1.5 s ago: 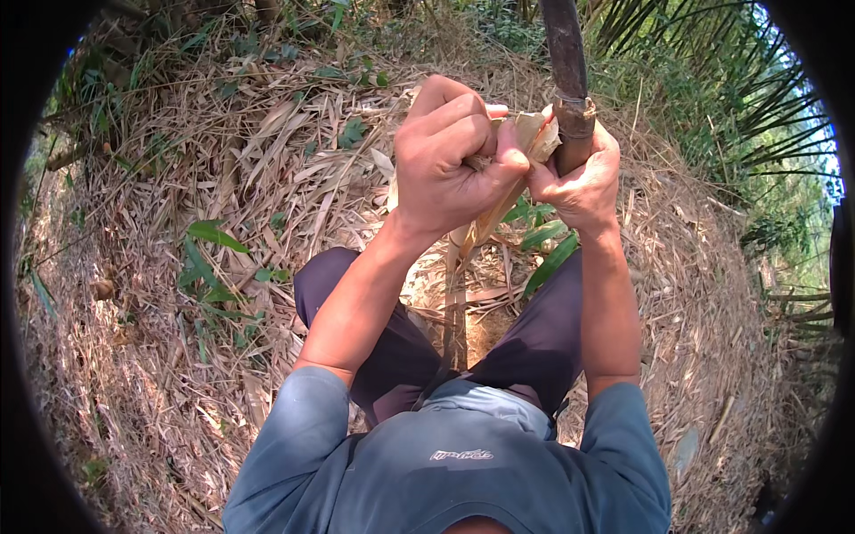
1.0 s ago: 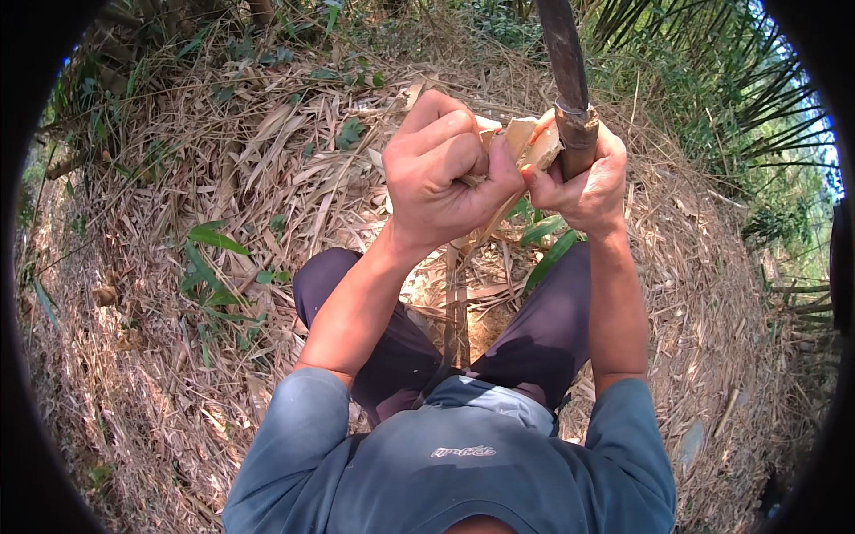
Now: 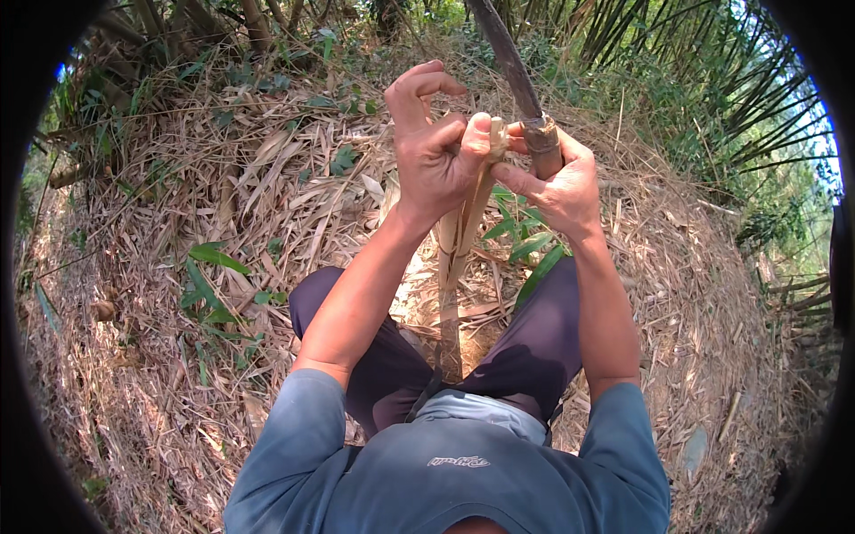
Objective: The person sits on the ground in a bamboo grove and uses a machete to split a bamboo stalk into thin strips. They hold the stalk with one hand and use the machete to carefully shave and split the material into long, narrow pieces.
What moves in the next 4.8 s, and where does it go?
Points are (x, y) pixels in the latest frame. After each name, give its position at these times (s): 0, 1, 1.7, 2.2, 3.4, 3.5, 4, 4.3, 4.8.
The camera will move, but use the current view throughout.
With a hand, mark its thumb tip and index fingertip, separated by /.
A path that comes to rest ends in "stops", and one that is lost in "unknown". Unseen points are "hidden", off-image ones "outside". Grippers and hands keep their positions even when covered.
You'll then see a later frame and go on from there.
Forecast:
machete: (521, 87) (476, 282) (460, 281) (454, 263) (478, 264) (469, 259) (465, 247) (467, 244) (456, 224)
long split bamboo stalk: (461, 220) (404, 204) (404, 207) (419, 206) (449, 184) (445, 181) (447, 181) (464, 177) (442, 186)
left hand: (484, 117)/(471, 131) (375, 58)/(373, 85) (369, 68)/(365, 103) (413, 75)/(398, 119) (412, 113)/(404, 155) (410, 114)/(402, 157) (476, 107)/(436, 141) (491, 105)/(450, 120) (458, 92)/(423, 113)
right hand: (497, 172)/(511, 140) (500, 347)/(509, 353) (474, 336)/(481, 331) (455, 294)/(469, 297) (473, 308)/(479, 308) (470, 306)/(478, 305) (463, 281)/(470, 286) (461, 281)/(474, 282) (456, 252)/(459, 260)

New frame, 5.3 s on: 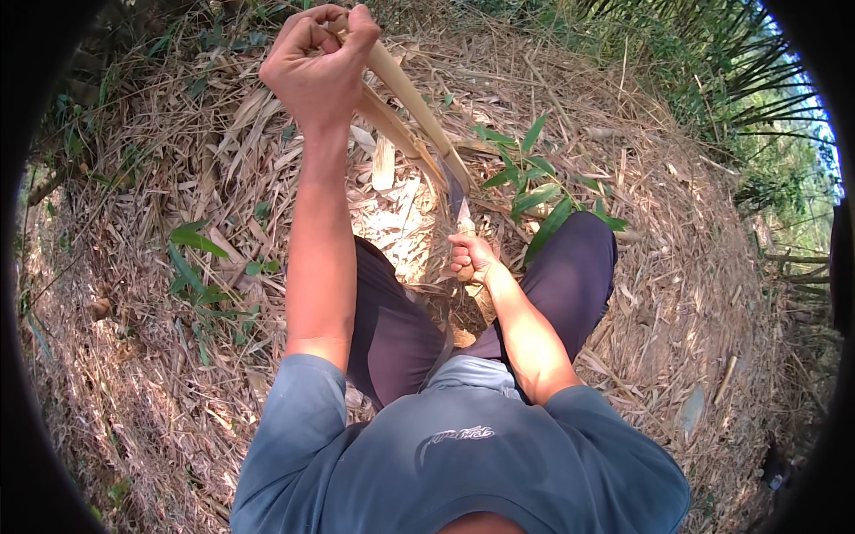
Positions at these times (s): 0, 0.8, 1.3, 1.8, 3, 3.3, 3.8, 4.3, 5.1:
machete: (457, 203) (468, 215) (474, 218) (468, 231) (448, 195) (442, 194) (468, 196) (481, 194) (444, 183)
long split bamboo stalk: (412, 113) (338, 143) (339, 213) (353, 214) (411, 195) (417, 188) (438, 198) (489, 251) (458, 189)
wide bamboo slat: hidden hidden hidden hidden hidden hidden (398, 181) (249, 156) (301, 202)
left hand: (361, 11)/(336, 53) (214, 85)/(218, 100) (234, 257)/(228, 254) (252, 287)/(248, 278) (396, 206)/(372, 205) (394, 204)/(365, 197) (365, 150)/(335, 164) (174, 140)/(178, 147) (306, 137)/(310, 80)
right hand: (450, 237)/(455, 242) (455, 244)/(453, 250) (465, 237)/(457, 252) (460, 231)/(454, 253) (435, 162)/(421, 172) (430, 169)/(421, 171) (461, 169)/(443, 176) (498, 233)/(480, 244) (424, 151)/(408, 173)

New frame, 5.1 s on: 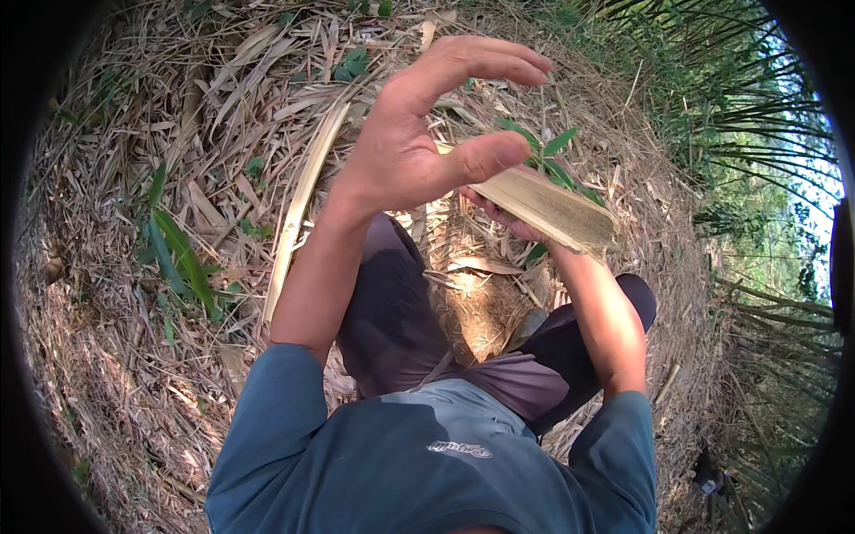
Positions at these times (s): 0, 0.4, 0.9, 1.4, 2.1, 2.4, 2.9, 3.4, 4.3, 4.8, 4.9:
machete: (517, 190) (502, 181) (544, 124) (456, 137) (460, 136) (451, 155) (499, 151) (591, 160) (627, 149) (582, 124) (599, 111)
long split bamboo stalk: (534, 203) (544, 136) (437, 123) (426, 111) (394, 107) (403, 115) (369, 106) (398, 69) (517, 182) (542, 172) (486, 163)
left hand: (522, 154)/(528, 74) (568, 180)/(584, 134) outside outside outside outside (162, 15)/(159, 29) (128, 123)/(142, 110) (320, 89)/(300, 108) (602, 223)/(605, 161) (605, 216)/(599, 143)
right hand: (508, 155)/(480, 170) (496, 132)/(475, 138) (520, 215)/(523, 217) (482, 215)/(484, 219) (480, 211)/(483, 216) (470, 222)/(476, 228) (485, 187)/(487, 195) (588, 141)/(577, 151) (613, 158)/(600, 166) (564, 140)/(543, 138) (580, 116)/(560, 122)

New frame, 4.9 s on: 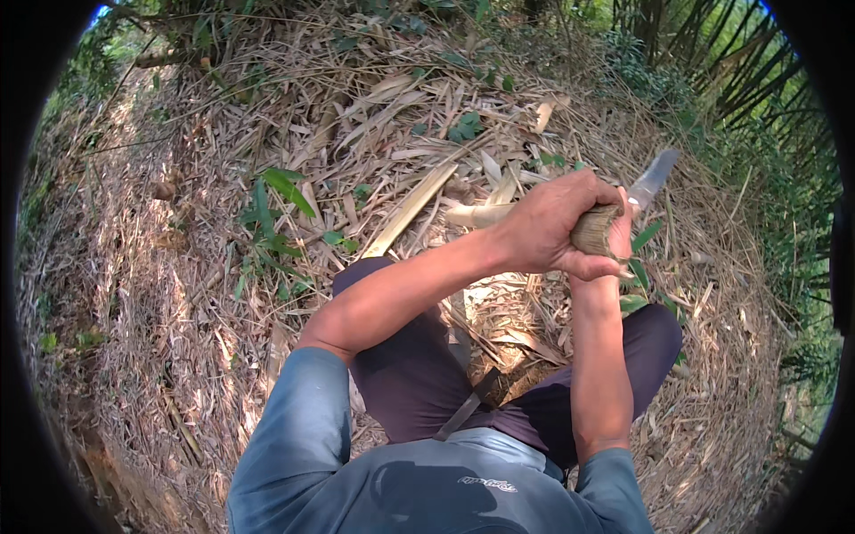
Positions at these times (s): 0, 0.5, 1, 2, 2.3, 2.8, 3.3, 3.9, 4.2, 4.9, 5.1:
machete: (648, 184) (640, 110) (509, 171) (474, 183) (477, 188) (481, 197) (480, 208) (485, 216) (464, 225) (486, 244) (489, 243)
long split bamboo stalk: (514, 218) (432, 107) (424, 135) (405, 140) (410, 143) (428, 162) (432, 161) (448, 167) (407, 160) (437, 171) (443, 174)
narrow bamboo strip: hidden hidden hidden hidden hidden hidden hidden (484, 145) (423, 143) (485, 155) (485, 155)
left hand: (613, 282)/(615, 200) outside/(380, 4) (354, 33)/(367, 33) (331, 42)/(348, 45) (340, 32)/(358, 41) (372, 17)/(380, 57) (426, 27)/(416, 53) (483, 68)/(456, 81) (349, 53)/(354, 59) (449, 114)/(429, 70) (459, 131)/(441, 76)
right hand: (626, 189)/(609, 195) (594, 197)/(598, 210) (530, 262)/(539, 264) (515, 273)/(526, 277) (517, 278)/(529, 281) (503, 276)/(515, 294) (492, 271)/(503, 278) (477, 252)/(487, 262) (463, 260)/(473, 268) (488, 273)/(496, 274) (493, 270)/(497, 271)

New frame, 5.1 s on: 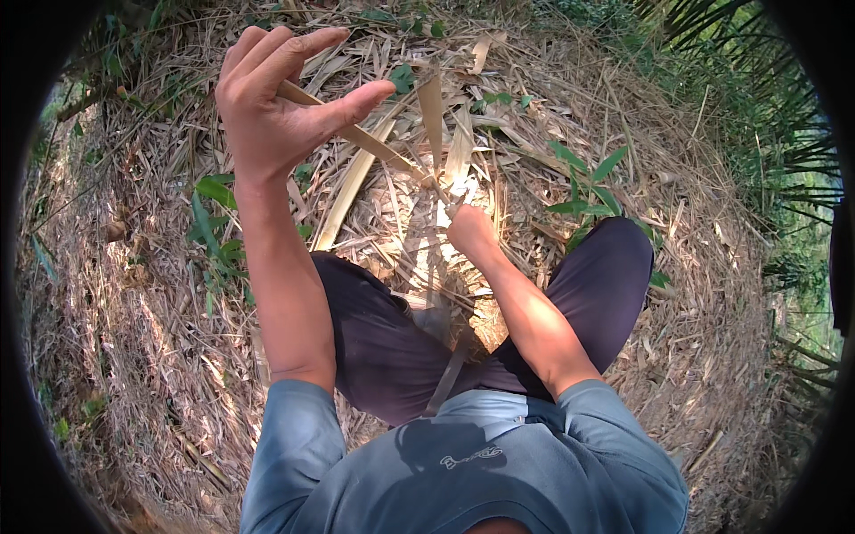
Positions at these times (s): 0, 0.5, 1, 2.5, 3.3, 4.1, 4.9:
machete: (444, 196) (437, 195) (437, 192) (403, 195) (448, 214) (510, 147) (420, 179)
long split bamboo stalk: (367, 142) (344, 148) (361, 152) (313, 154) (255, 157) (354, 148) (379, 151)
narrow bamboo strip: (430, 113) (430, 113) (399, 108) (332, 124) (346, 212) stops
left hand: (376, 87)/(342, 30) (354, 149)/(308, 37) (359, 79)/(346, 27) (228, 80)/(234, 69) (154, 147)/(146, 135) (191, 44)/(222, 86) (255, 60)/(272, 108)
right hand: (454, 223)/(459, 223) (449, 219)/(451, 218) (447, 217)/(451, 219) (422, 232)/(433, 230) (431, 236)/(429, 241) (491, 221)/(498, 231) (448, 255)/(457, 247)

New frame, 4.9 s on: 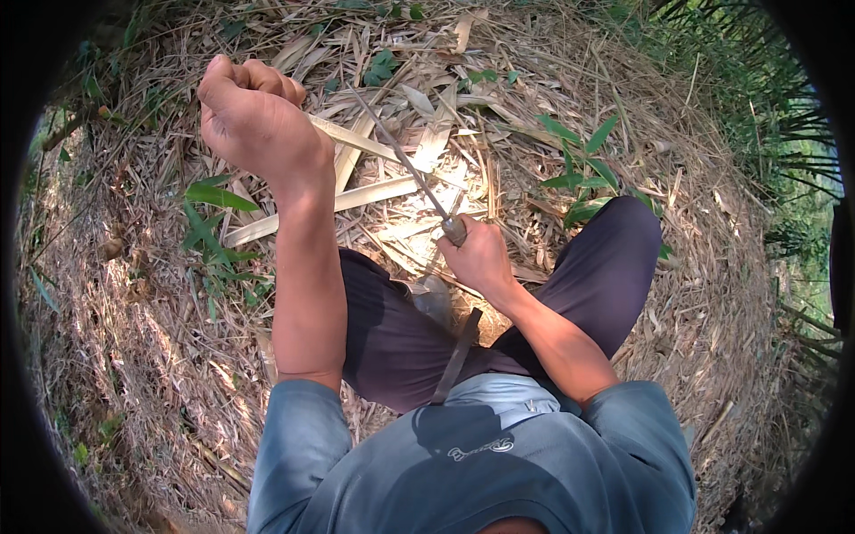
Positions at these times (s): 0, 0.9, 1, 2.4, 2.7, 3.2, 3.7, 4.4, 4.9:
machete: (407, 163) (390, 164) (413, 166) (441, 157) (439, 153) (394, 191) (417, 168) (418, 165) (408, 160)
long split bamboo stalk: (354, 139) (364, 148) (365, 148) (354, 143) (349, 133) (334, 174) (389, 153) (369, 140) (419, 163)
left hand: (219, 64)/(240, 109) (234, 95)/(263, 118) (242, 93)/(271, 118) (211, 84)/(228, 118) (204, 77)/(227, 107) (145, 125)/(170, 161) (214, 76)/(227, 116) (212, 70)/(245, 102) (256, 70)/(273, 103)
right hand: (442, 238)/(451, 230) (428, 238)/(438, 235) (437, 234)/(446, 232) (451, 229)/(460, 239) (449, 225)/(458, 235) (419, 245)/(430, 246) (426, 228)/(436, 231) stops

